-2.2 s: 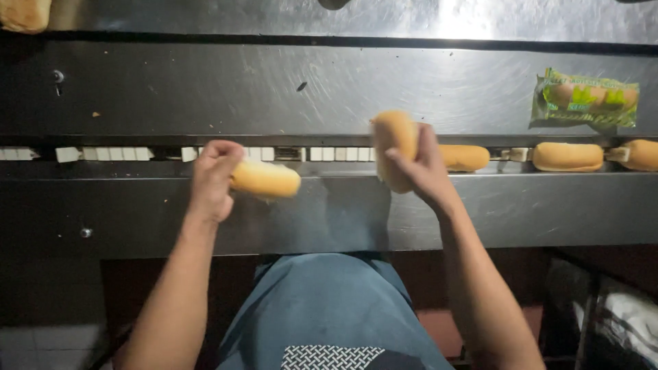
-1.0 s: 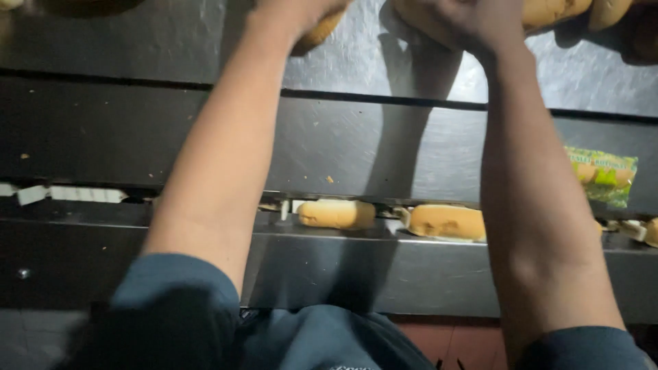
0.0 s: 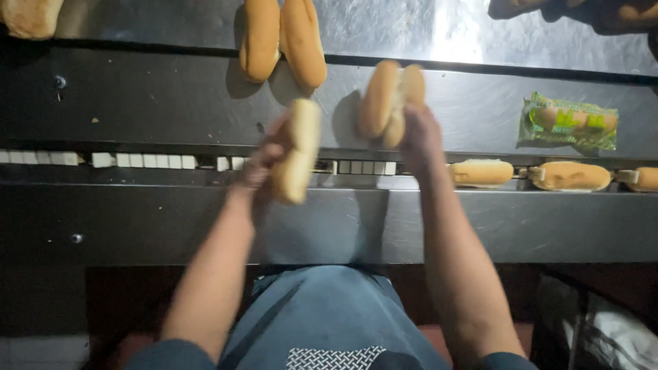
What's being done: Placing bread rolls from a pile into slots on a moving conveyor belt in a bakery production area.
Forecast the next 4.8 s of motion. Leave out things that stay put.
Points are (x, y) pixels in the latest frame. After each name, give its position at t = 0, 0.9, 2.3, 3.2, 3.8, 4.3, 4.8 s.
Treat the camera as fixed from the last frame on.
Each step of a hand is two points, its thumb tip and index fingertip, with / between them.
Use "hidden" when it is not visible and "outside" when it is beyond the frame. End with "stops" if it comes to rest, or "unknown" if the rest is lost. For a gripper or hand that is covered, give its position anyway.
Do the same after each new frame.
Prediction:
golden bread roll: (405, 105) (654, 171) (654, 171) hidden hidden hidden hidden
golden bread roll: (378, 99) (613, 170) (593, 174) (593, 174) hidden hidden hidden
golden bread roll: (288, 159) (543, 223) (367, 165) (419, 180) stops
golden bread roll: (301, 144) (526, 194) (420, 165) (505, 181) (505, 181) hidden hidden
golden bread roll: (260, 39) (260, 39) (260, 39) (257, 141) (277, 170) (509, 204) (509, 204)
golden bread roll: (303, 41) (303, 41) (303, 41) (360, 141) (378, 168) (448, 99) (448, 99)
left hand: (284, 147)/(287, 112) (419, 212)/(429, 163) (345, 161)/(344, 141) (257, 131)/(248, 129) (294, 187)/(299, 158) outside (183, 73)/(161, 58)
right hand: (408, 108)/(412, 104) (480, 176)/(462, 151) (422, 179)/(426, 166) (365, 122)/(376, 113) (384, 176)/(386, 151) outside (345, 125)/(345, 114)

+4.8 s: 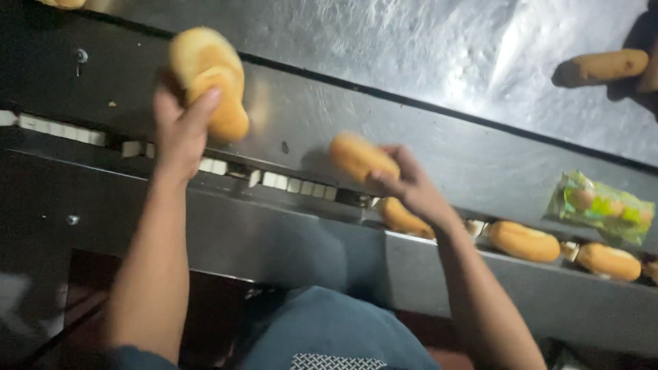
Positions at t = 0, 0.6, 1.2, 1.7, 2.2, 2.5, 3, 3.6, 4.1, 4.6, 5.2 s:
golden bread roll: (363, 159) (470, 263) (470, 263) (470, 263) (470, 263) hidden hidden hidden hidden hidden hidden
golden bread roll: (219, 105) (312, 223) (243, 168) (296, 179) (464, 230) (464, 230) (464, 230) (464, 230) (464, 230) (464, 230) hidden
golden bread roll: (206, 60) (291, 241) (325, 214) (377, 221) (430, 224) (430, 224) (430, 224) (430, 224) hidden hidden hidden
golden bread roll: hidden hidden hidden hidden outside outside (291, 42) (389, 234) (437, 272) stops
golden bread roll: hidden hidden hidden hidden hidden hidden outside (307, 278) (326, 323) stops
golden bread roll: hidden hidden hidden hidden hidden hidden (184, 82) (166, 81) (166, 81) (144, 120) (294, 257)
golden bread roll: hidden hidden hidden hidden outside outside (187, 129) (187, 129) (174, 148) (104, 196) (177, 232)
left hand: (216, 92)/(194, 69) (269, 232)/(289, 219) (252, 217)/(237, 183) (311, 214)/(318, 186) outside outside (198, 11)/outside (312, 218)/(317, 195) (216, 162)/(201, 124) (196, 196)/(183, 167) (228, 141)/(221, 111)
right hand: (374, 173)/(376, 158) (307, 246)/(303, 207) (333, 225)/(336, 194) (379, 215)/(381, 198) outside outside (302, 63)/(329, 47) (401, 240)/(392, 218) (328, 197)/(327, 172) (216, 126)/(205, 99) (365, 198)/(366, 183)

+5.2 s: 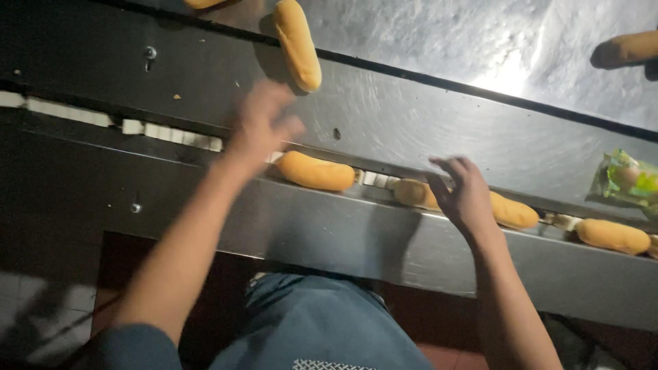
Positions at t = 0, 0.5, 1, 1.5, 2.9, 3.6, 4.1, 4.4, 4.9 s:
golden bread roll: (297, 44) (290, 67) (311, 171) (651, 239) (651, 239) (651, 239) (651, 239) (651, 239) hidden
golden bread roll: (206, 3) (222, 16) (180, 154) (575, 236) stops
golden bread roll: hidden hidden hidden (372, 114) (341, 165) (404, 191) (465, 197) stops
golden bread roll: hidden hidden hidden (281, 8) (208, 153) (397, 161) stops
golden bread roll: hidden hidden hidden hidden (318, 254) (238, 176) (276, 159) (334, 139) (334, 139)
golden bread roll: hidden hidden hidden (294, 22) (294, 22) (294, 22) (294, 22) (294, 22) (268, 65)
golden bread roll: hidden hidden hidden hidden hidden (438, 11) (438, 11) outside (405, 123)
left hand: (295, 123)/(288, 94) (228, 41)/(216, 18) (193, 144)/(182, 136) (354, 137)/(339, 79) (228, 159)/(221, 125) (221, 167)/(212, 140) (259, 165)/(265, 153) (298, 83)/(283, 53) (271, 101)/(250, 63)
right hand: (426, 174)/(426, 160) (297, 101)/(303, 87) (334, 193)/(329, 173) (408, 100)/(420, 61) (355, 195)/(350, 155) (417, 205)/(410, 185) (449, 120)/(451, 92) (424, 8)/outside (409, 151)/(419, 128)

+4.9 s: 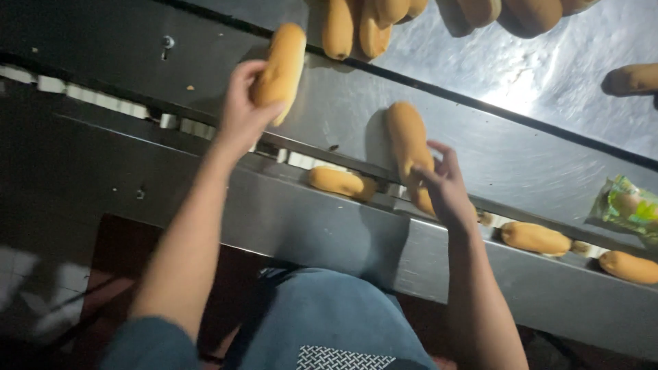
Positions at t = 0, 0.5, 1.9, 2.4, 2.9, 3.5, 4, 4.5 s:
golden bread roll: (280, 72) (157, 140) (528, 245) stops
golden bread roll: (409, 140) (280, 171) (434, 218) (434, 218) (434, 218) (434, 218) hidden hidden
golden bread roll: (339, 28) (339, 28) (305, 90) (158, 143) (244, 159) (352, 191) stops
golden bread roll: (374, 31) (374, 31) (355, 90) (276, 168) (315, 180) (417, 212) stops
golden bread roll: hidden hidden (378, 14) (378, 14) (378, 14) (383, 56) (266, 176) (195, 139)
golden bread roll: hidden hidden (411, 5) (411, 5) (411, 5) (421, 52) (316, 177) (290, 180)
left hand: (280, 107)/(262, 69) (147, 150)/(161, 118) (299, 105)/(290, 87) (159, 148)/(164, 127) (275, 130)/(268, 108) (390, 72)/(384, 54) (269, 168)/(260, 148) (213, 147)/(211, 118)
right hand: (411, 167)/(422, 145) (307, 182)/(303, 152) (364, 115)/(361, 108) (313, 167)/(320, 154) (347, 191)/(353, 170) (424, 166)/(428, 154) (318, 174)/(327, 158) (302, 188)/(304, 162)

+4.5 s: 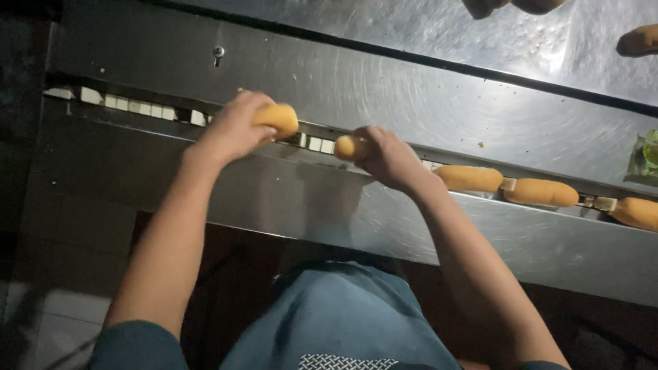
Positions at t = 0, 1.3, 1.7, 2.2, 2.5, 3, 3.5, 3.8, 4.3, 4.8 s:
golden bread roll: (267, 119) (622, 169) (622, 169) (622, 169) (622, 169) (622, 169) (622, 169) (622, 169) hidden hidden
golden bread roll: (356, 148) (523, 156) (523, 156) (523, 156) (523, 156) hidden hidden hidden hidden hidden
golden bread roll: hidden (455, 89) (345, 153) (598, 163) (598, 163) (598, 163) (598, 163) (598, 163) (598, 163) hidden
golden bread roll: hidden (336, 26) (257, 55) (337, 155) (249, 106) (302, 128) (595, 162) stops
golden bread roll: hidden outside (278, 1) (384, 121) (347, 101) (385, 110) (524, 69) stops
golden bread roll: hidden hidden hidden hidden hidden hidden (458, 9) (459, 4) (266, 83) (267, 118)
golden bread roll: hidden hidden hidden hidden hidden hidden (503, 5) (492, 23) (367, 130) (370, 147)
left hand: (273, 133)/(271, 107) (316, 70)/(315, 40) (258, 85)/(249, 56) (329, 151)/(341, 134) (244, 134)/(245, 109) (304, 145)/(302, 122) (445, 25)/(443, 6) (417, 52)/(448, 18) (210, 123)/(240, 118) (252, 117)/(240, 123)
right hand: (358, 164)/(358, 139) (448, 97)/(465, 79) (350, 159)/(351, 139) (368, 159)/(371, 142) (338, 157)/(349, 118) (373, 160)/(380, 133) (497, 48)/(514, 9) (473, 72)/(486, 45) (368, 170)/(365, 141) (380, 170)/(380, 147)

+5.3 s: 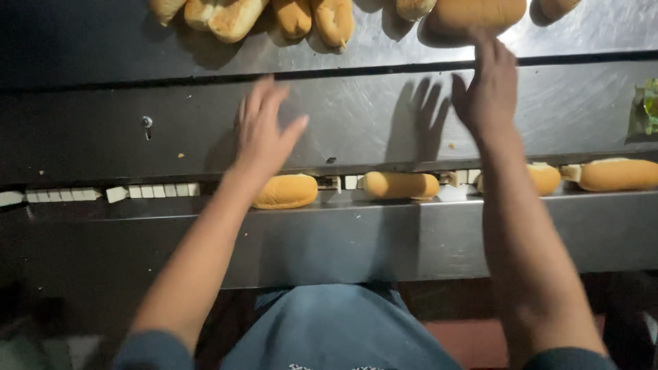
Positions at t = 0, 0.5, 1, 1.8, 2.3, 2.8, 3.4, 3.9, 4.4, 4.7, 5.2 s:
golden bread roll: (293, 17) (290, 37) (163, 218) (591, 171) (591, 171) (591, 171) (591, 171) (591, 171) (591, 171) (591, 171) hidden
golden bread roll: (476, 14) (424, 84) (278, 202) (453, 187) (453, 187) (453, 187) (453, 187) (453, 187) hidden hidden hidden
golden bread roll: hidden hidden hidden outside (396, 46) (302, 172) (514, 156) stops
golden bread roll: hidden hidden hidden (209, 4) (220, 109) (171, 158) (214, 229) (104, 240) (236, 199) (298, 166) (298, 166)
golden bread roll: hidden hidden hidden (244, 12) (225, 82) (202, 156) (253, 225) (225, 231) (297, 200) (366, 152) (366, 152)
golden bread roll: hidden hidden hidden hidden hidden hidden hidden hidden (326, 21) (328, 10) (247, 115)
golden bread roll: hidden hidden hidden hidden (374, 7) (374, 7) (374, 7) (374, 7) (374, 7) (369, 1) (352, 97)
left hand: (303, 120)/(288, 92) (302, 78)/(300, 74) (163, 227)/(162, 208) (252, 75)/(236, 32) (215, 123)/(211, 114) (210, 156)/(194, 155) (284, 213)/(277, 184) (179, 199)/(149, 176) (277, 182)/(273, 163) (336, 26)/(314, 38) (249, 129)/(236, 116)
right hand: (458, 77)/(470, 30) (438, 100)/(448, 93) (293, 220)/(283, 185) (410, 48)/(442, 21) (383, 111)/(398, 90) (325, 194)/(324, 155) (296, 200)/(308, 171) (299, 196)/(306, 162) (346, 174)/(353, 150) (359, 6)/outside (346, 127)/(365, 101)

